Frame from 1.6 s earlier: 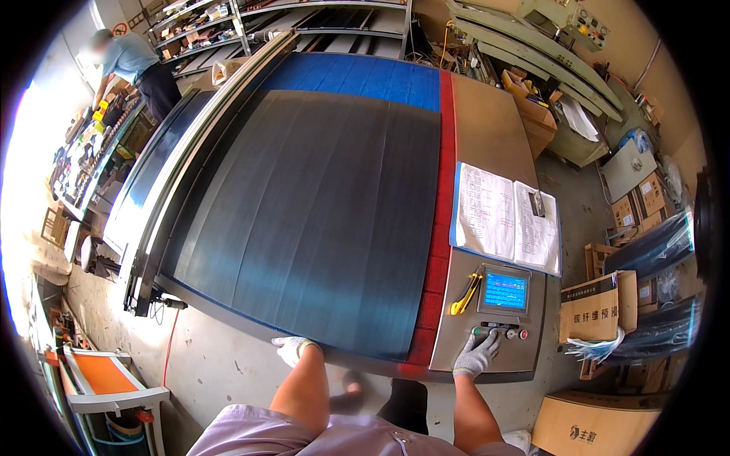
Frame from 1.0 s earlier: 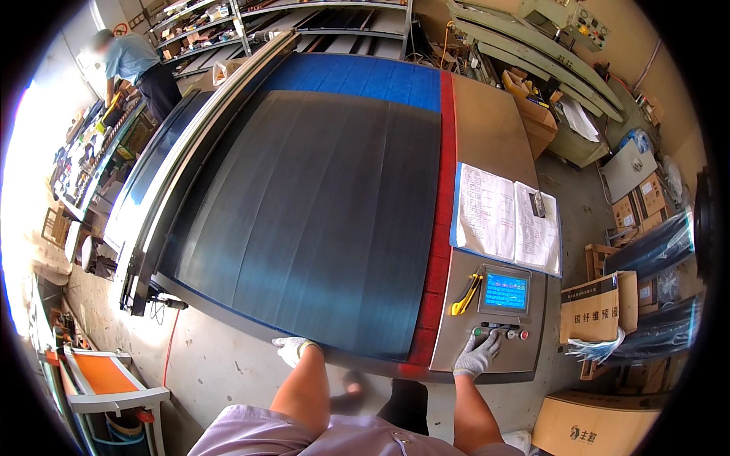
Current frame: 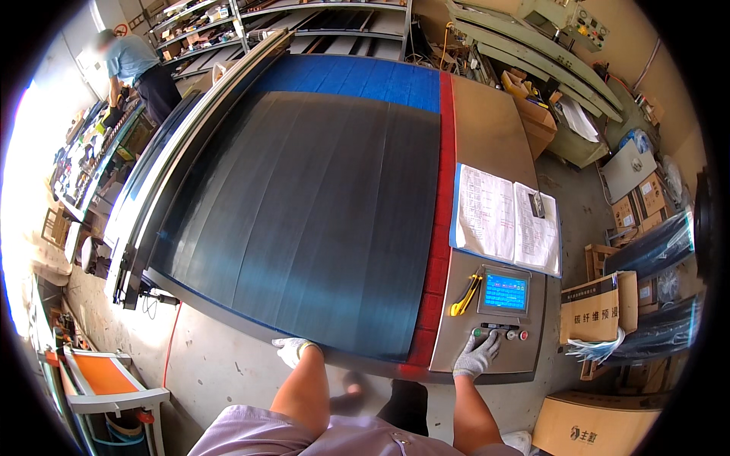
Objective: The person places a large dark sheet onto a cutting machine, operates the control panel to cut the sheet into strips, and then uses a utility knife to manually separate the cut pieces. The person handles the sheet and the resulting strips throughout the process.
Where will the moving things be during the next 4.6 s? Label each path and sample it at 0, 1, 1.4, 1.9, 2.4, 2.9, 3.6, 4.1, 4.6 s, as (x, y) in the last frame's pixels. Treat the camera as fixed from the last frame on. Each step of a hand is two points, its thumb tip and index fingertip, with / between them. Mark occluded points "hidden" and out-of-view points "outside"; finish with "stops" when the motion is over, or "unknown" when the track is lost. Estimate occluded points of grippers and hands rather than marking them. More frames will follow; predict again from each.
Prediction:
black marker pen: (501, 326) (501, 326) (501, 326) (501, 326) (504, 326) (461, 321) (347, 355) (298, 347) (290, 349)
left hand: (274, 342)/(288, 349) (272, 341)/(288, 348) (276, 338)/(275, 346) (284, 334)/(269, 333) (477, 329)/(479, 319) (440, 343)/(431, 342) (332, 374)/(330, 370) (291, 370)/(292, 366) (285, 367)/(292, 362)
right hand: (475, 336)/(497, 331) (474, 335)/(496, 331) (470, 334)/(494, 331) (467, 335)/(493, 332) (462, 339)/(489, 331) (468, 342)/(491, 331) (339, 360)/(337, 359) (295, 353)/(294, 351) (290, 359)/(287, 356)

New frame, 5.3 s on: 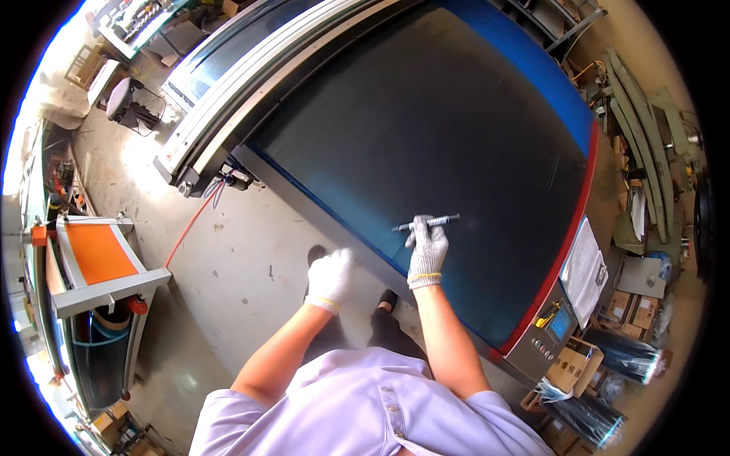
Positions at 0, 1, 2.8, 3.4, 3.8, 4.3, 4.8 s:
black marker pen: (428, 222) (318, 179) (487, 51) (472, 42) (476, 60) (445, 167) (425, 229)
left hand: (356, 265)/(348, 259) (295, 219)/(295, 214) (350, 165)/(350, 153) (347, 173)/(349, 160) (356, 165)/(359, 152) (363, 154)/(364, 144) (364, 234)/(371, 223)
right hand: (408, 221)/(405, 221) (313, 178)/(317, 174) (481, 44)/(480, 45) (468, 39)/(466, 47) (471, 55)/(468, 57) (440, 163)/(438, 166) (417, 226)/(416, 225)

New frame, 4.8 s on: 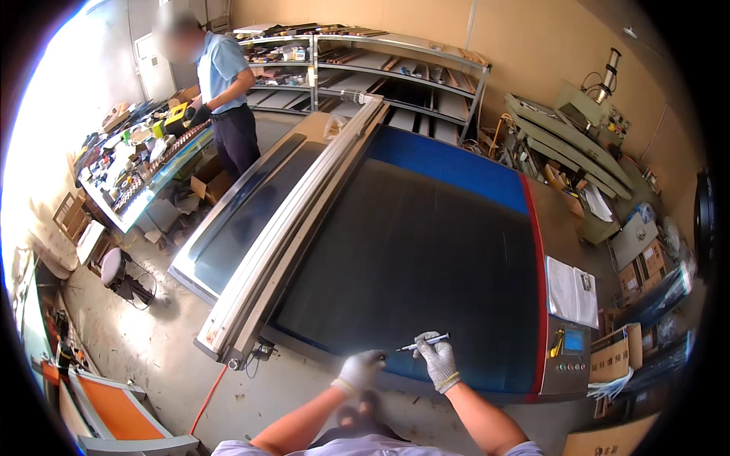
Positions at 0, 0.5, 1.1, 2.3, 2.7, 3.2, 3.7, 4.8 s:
black marker pen: (424, 342) (439, 364) (493, 397) (528, 401) (511, 398) (566, 381) (570, 359) (571, 357)
yellow utility knife: (557, 343) (557, 343) (557, 343) (557, 343) (557, 343) (557, 343) (557, 343) (489, 392)
left hand: (384, 364)/(385, 355) (400, 377)/(401, 365) (450, 404)/(453, 394) (515, 392)/(505, 398) (436, 380)/(419, 373) (404, 392)/(377, 373) (404, 400)/(380, 378) (422, 391)/(404, 380)
right hand: (418, 343)/(418, 342) (435, 360)/(432, 361) (478, 396)/(474, 395) (514, 403)/(508, 405) (510, 405)/(507, 403) (563, 386)/(564, 381) (567, 359)/(568, 354) (482, 383)/(485, 386)

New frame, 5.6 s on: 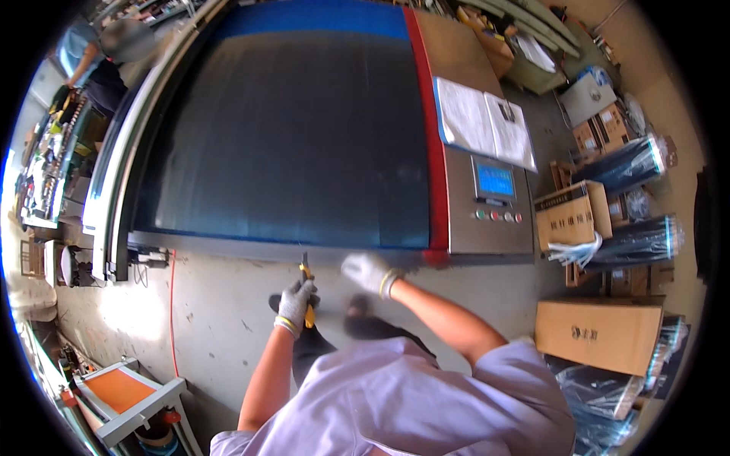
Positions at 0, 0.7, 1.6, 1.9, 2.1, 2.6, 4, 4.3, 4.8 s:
yellow utility knife: (307, 291) (309, 257) hidden hidden hidden (197, 262) (190, 252) stops
long dark sheet strip: (344, 125) (338, 137) (352, 142) (309, 160) (260, 150) (254, 135) (239, 125) stops
left hand: (311, 281)/(314, 279) (313, 263)/(316, 267) (348, 235)/(335, 221) (283, 262)/(273, 246) (245, 267)/(243, 258) (207, 257)/(215, 259) (202, 255)/(208, 256) stops
right hand: (346, 268)/(347, 267) (300, 225)/(291, 220) (386, 212)/(378, 204) (328, 214)/(323, 202) (280, 213)/(281, 205) (265, 200)/(267, 192) (262, 203)/(270, 200) stops

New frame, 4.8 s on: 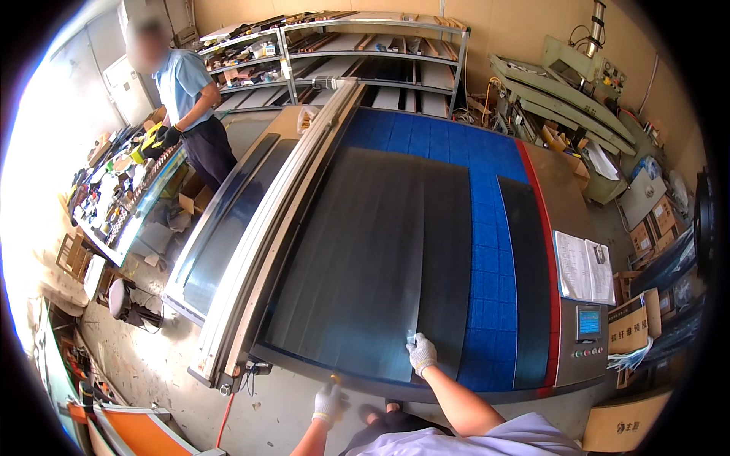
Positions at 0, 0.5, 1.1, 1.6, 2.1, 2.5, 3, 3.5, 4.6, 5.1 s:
yellow utility knife: (334, 385) (344, 383) (344, 384) (340, 385) (340, 382) (364, 385) (395, 388) (394, 386) (357, 374) hidden
long dark sheet strip: (386, 260) (387, 260) (393, 259) (393, 259) (391, 260) (397, 260) (398, 263) (389, 267) (388, 271) (393, 275)
long dark sheet strip: hidden hidden hidden hidden hidden (397, 266) (400, 268) (390, 273) (395, 278) (397, 282)
left hand: (338, 386)/(340, 384) (344, 383)/(349, 383) (349, 387)/(349, 383) (348, 389)/(346, 383) (349, 394)/(343, 381) (384, 385)/(368, 366) (398, 367)/(393, 367) (393, 362)/(390, 364) (349, 350)/(356, 346) (371, 359)/(367, 347)
right hand: (408, 344)/(414, 341) (406, 343)/(413, 341) (368, 348)/(359, 328) (341, 357)/(342, 357) (345, 358)/(348, 357) (355, 358)/(355, 355) (357, 353)/(359, 351) (386, 333)/(386, 315) (402, 342)/(401, 338) (419, 346)/(410, 333)

